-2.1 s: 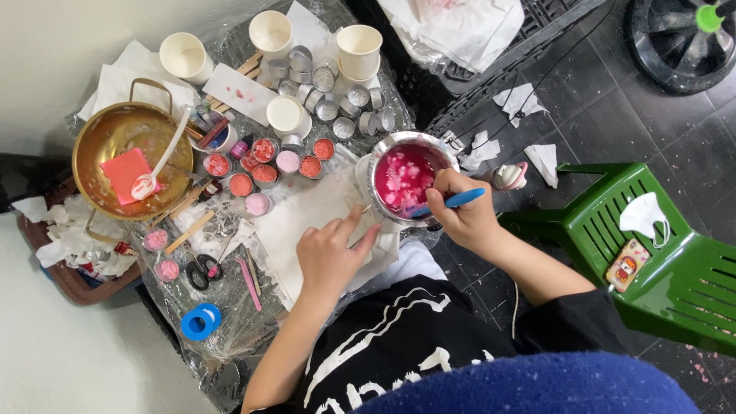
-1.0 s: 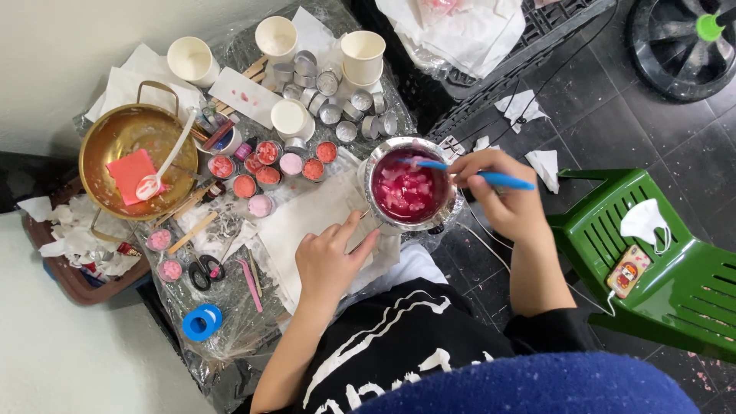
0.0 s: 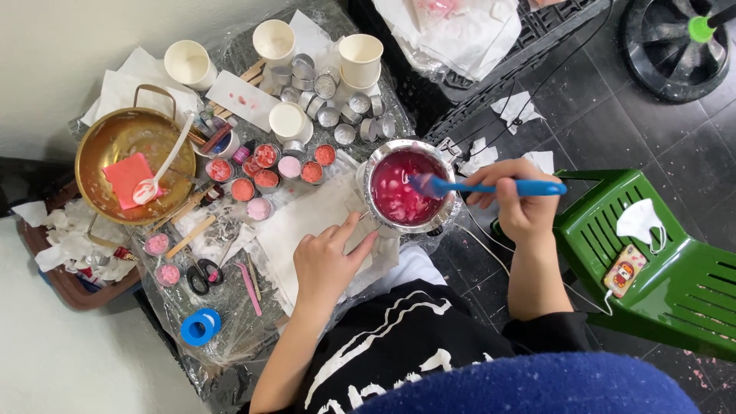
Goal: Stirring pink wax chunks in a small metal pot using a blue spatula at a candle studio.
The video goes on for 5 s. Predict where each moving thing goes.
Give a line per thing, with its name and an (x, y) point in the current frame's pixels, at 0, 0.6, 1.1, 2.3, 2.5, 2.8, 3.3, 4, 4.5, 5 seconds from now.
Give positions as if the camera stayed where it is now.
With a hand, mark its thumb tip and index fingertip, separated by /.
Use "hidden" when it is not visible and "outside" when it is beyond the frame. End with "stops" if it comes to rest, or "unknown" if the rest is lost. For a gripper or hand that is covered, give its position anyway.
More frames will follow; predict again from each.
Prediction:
blue silicone spatula: (485, 187) (475, 154) (435, 144) (483, 199) (455, 201) (475, 190) (464, 185) (466, 184) (460, 192) (457, 177)
right hand: (503, 177)/(488, 182) (477, 132)/(475, 141) (430, 127)/(431, 134) (496, 192)/(488, 208) (451, 207)/(449, 212) (479, 192)/(471, 199) (464, 177)/(458, 184) (468, 173)/(462, 186) (464, 177)/(461, 197) (462, 160)/(458, 180)

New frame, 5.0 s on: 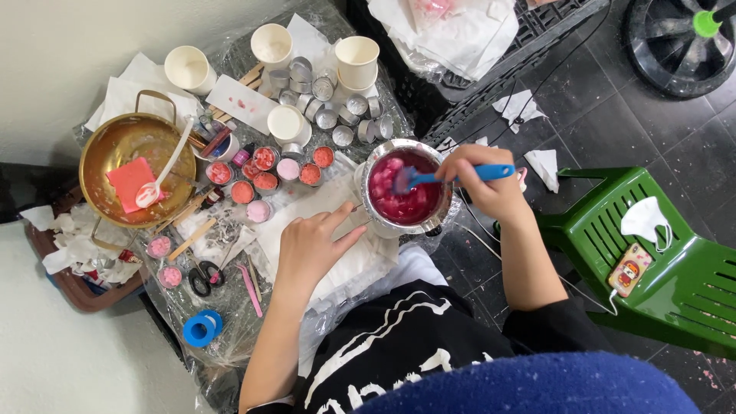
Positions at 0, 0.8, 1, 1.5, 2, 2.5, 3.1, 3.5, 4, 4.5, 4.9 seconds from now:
blue silicone spatula: (453, 176) (462, 171) (456, 181) (445, 182) (453, 175) (506, 181) (481, 164) (445, 142) (527, 154) stops
small metal pot with wire handle: (406, 186) (403, 185) (404, 185) (405, 187) (404, 187) (403, 195) (405, 197) (407, 192) (489, 180) stops
left hand: (361, 229)/(348, 206) (363, 230)/(349, 206) (362, 230)/(348, 207) (363, 231)/(349, 208) (365, 231)/(350, 209) (361, 224)/(348, 191) (353, 201)/(337, 170) (354, 204)/(342, 169) (355, 206)/(344, 171) (360, 223)/(345, 185) (298, 240)/(283, 227)
right hand: (458, 159)/(454, 179) (468, 146)/(456, 168) (461, 158)/(457, 181) (447, 160)/(446, 184) (457, 160)/(452, 173) (571, 167)/(529, 174) (510, 127)/(492, 148) (459, 116)/(472, 76) (492, 122)/(530, 93) (448, 188)/(425, 161) (432, 197)/(426, 177)

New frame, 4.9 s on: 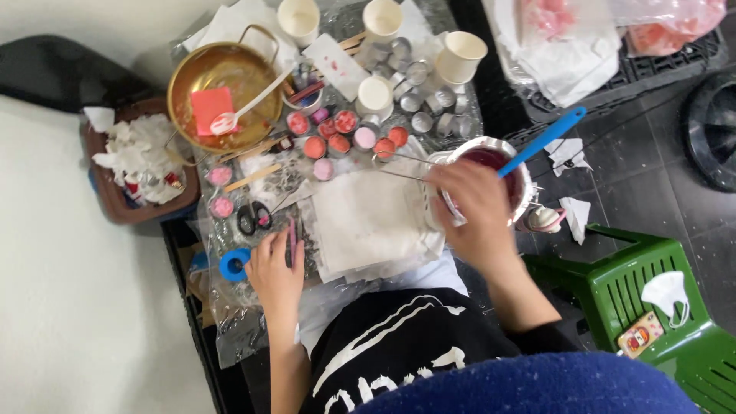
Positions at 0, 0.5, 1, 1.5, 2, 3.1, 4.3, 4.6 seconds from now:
small metal pot with wire handle: (483, 184) (483, 184) (483, 184) (446, 188) (443, 175) (448, 175) (449, 175) (454, 174)
thin metal tool with pink tip: (279, 207) (303, 195) (372, 232) (497, 208) (484, 192) (480, 191) (480, 180) (480, 191)
left hand: (301, 243)/(286, 230) (320, 235)/(312, 220) (330, 233)/(319, 214) (367, 200)/(357, 167) (360, 214)/(352, 186) (377, 221)/(367, 199) stops
right hand: (435, 199)/(430, 180) (321, 192)/(311, 183) (362, 235)/(364, 228) (488, 206)/(488, 200) (483, 196)/(484, 186) (478, 191)/(475, 186) (485, 185)/(481, 178) (479, 193)/(478, 187)

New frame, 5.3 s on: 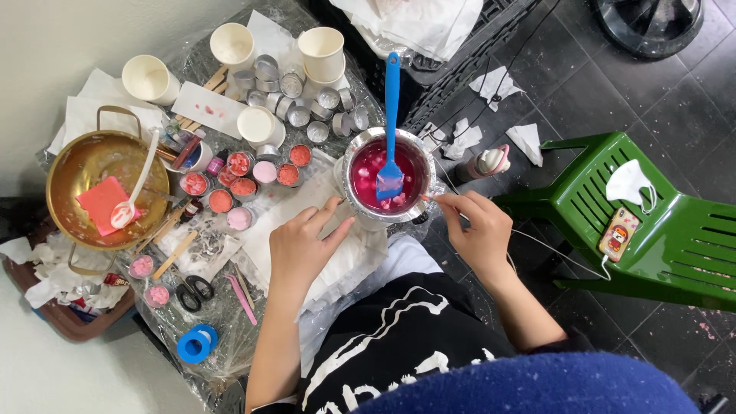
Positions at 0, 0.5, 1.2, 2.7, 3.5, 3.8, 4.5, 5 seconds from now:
thin metal tool with pink tip: (439, 201) (434, 181) (434, 149) (435, 157) (432, 196) (431, 163) (421, 193) (420, 170)
right hand: (443, 201)/(441, 197) (426, 179)/(447, 180) (436, 153)/(433, 148) (455, 164)/(436, 157) (449, 198)/(434, 190) (453, 168)/(439, 161) (420, 194)/(421, 187) (418, 176)/(429, 161)

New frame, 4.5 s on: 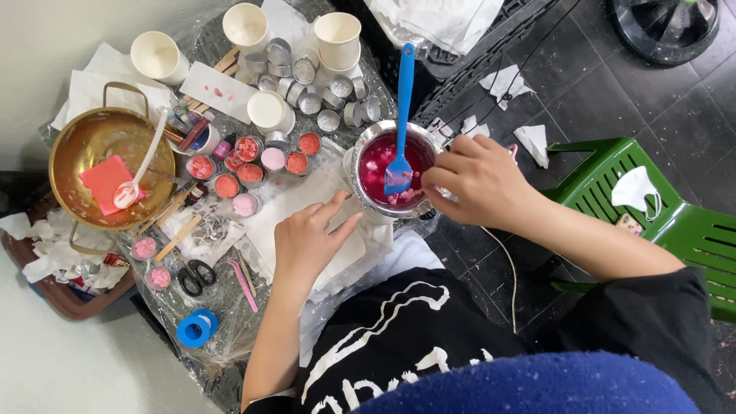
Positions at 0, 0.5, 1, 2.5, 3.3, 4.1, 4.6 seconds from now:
blue silicone spatula: (403, 120) (403, 120) (403, 120) (403, 120) (452, 160) (434, 188) (457, 173)
thin metal tool with pink tip: (431, 187) (431, 165) (429, 160) (265, 224) (218, 259) (239, 277) (239, 277)
left hand: (358, 217)/(346, 193) (357, 217)/(344, 194) (357, 217)/(344, 192) (321, 207)/(317, 202) (221, 264)/(210, 261) (360, 238)/(344, 206) (364, 244)/(349, 211)
right hand: (429, 189)/(430, 182) (427, 171)/(439, 156) (430, 160)/(421, 150) (437, 116)/(449, 83) (461, 153)/(470, 144) (460, 186)/(454, 184) (474, 170)/(467, 173)

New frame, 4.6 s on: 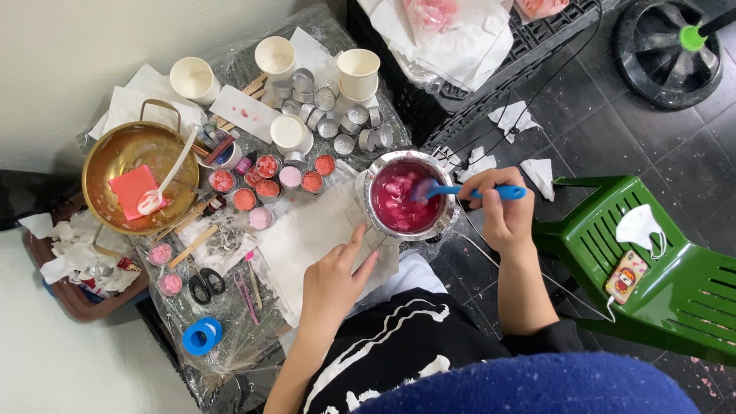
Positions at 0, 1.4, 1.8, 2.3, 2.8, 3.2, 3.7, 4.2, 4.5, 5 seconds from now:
blue silicone spatula: (469, 191) (447, 191) (461, 183) (462, 182) (463, 184) (483, 186) (508, 207) (513, 212) (511, 207) (511, 221)
left hand: (376, 256)/(362, 223) (378, 255)/(364, 227) (376, 255)/(363, 228) (375, 254)/(361, 228) (375, 255)/(362, 228) (369, 249)/(360, 220) (367, 246)/(351, 209) (362, 246)/(347, 214) (363, 246)/(347, 215) (262, 251)/(245, 235)
right hand: (485, 189)/(478, 192) (470, 176)/(463, 181) (473, 170)/(466, 175) (473, 168)/(466, 175) (475, 167)/(467, 173) (523, 182)/(513, 181) (572, 237)/(562, 208) (581, 250)/(568, 218) (577, 237)/(566, 207) (577, 231)/(566, 220)

